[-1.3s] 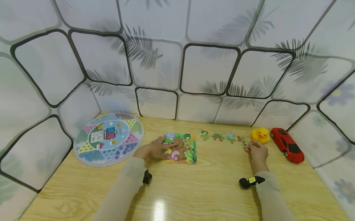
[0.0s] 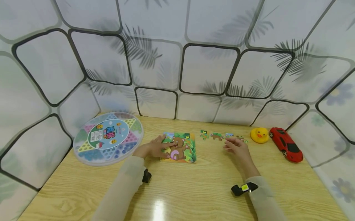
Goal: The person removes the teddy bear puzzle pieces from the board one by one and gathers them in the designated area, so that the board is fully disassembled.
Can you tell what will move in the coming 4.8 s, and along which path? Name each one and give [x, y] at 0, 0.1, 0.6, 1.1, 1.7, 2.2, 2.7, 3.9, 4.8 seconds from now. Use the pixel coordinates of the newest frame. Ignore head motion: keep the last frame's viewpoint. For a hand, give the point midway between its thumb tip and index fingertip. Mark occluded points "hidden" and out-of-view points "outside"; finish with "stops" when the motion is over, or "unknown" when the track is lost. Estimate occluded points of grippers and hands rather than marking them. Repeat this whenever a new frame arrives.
brown jigsaw piece with bear's arm: [187, 146] [187, 146] [187, 146] [187, 146] hidden hidden [186, 146] [186, 145] [208, 146]
right hand: [224, 140] [222, 140] [206, 143] [191, 144] [183, 144] [181, 144] [182, 143] [186, 141] [212, 141]

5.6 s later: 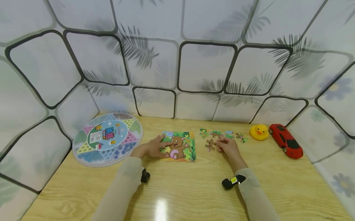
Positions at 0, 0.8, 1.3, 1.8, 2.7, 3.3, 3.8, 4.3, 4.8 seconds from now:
brown, yellow and green jigsaw piece: [170, 145] [170, 145] [170, 145] [170, 145] [169, 144] [169, 144] [170, 144] [171, 143] [184, 141]
right hand: [216, 141] [212, 143] [188, 144] [175, 146] [173, 146] [174, 145] [174, 144] [176, 143] [190, 139]

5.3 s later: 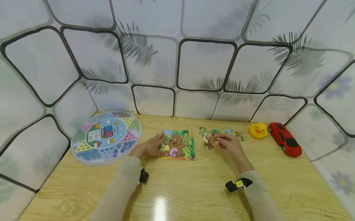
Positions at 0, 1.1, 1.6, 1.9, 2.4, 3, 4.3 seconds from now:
brown, yellow and green jigsaw piece: [210, 139] [223, 143] stops
right hand: [216, 137] [228, 142] [227, 141] [222, 141] [211, 144] [192, 148] [189, 152]

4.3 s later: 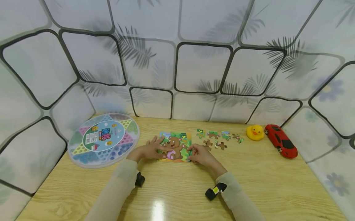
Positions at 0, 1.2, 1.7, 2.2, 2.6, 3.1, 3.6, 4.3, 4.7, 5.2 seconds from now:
green leafy corner jigsaw piece: [187, 156] [187, 155] [191, 154] [215, 151] [228, 150] [235, 150] [232, 148] stops
right hand: [187, 154] [188, 150] [194, 149] [216, 147] [231, 147] [237, 145] [238, 146] [221, 146] [201, 150] [182, 153]

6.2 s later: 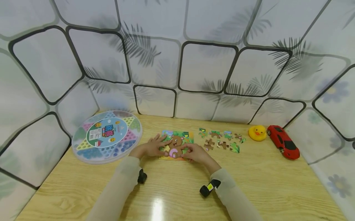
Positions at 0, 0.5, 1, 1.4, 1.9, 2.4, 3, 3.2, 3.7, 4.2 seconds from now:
pink and brown jigsaw piece: [176, 153] [175, 153] [176, 153] [177, 153] [179, 152] [185, 151] [205, 148] [212, 147] [234, 148] [245, 149]
right hand: [180, 152] [180, 152] [181, 150] [181, 149] [183, 148] [188, 146] [209, 143] [218, 143] [240, 144] [249, 145]

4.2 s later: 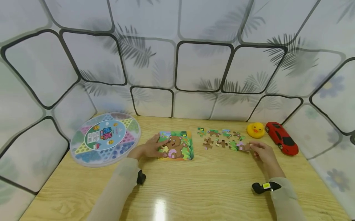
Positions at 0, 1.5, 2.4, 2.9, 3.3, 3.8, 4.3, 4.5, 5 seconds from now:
right hand: [248, 143] [256, 144] [238, 141] [206, 140] [182, 145] [169, 149] stops

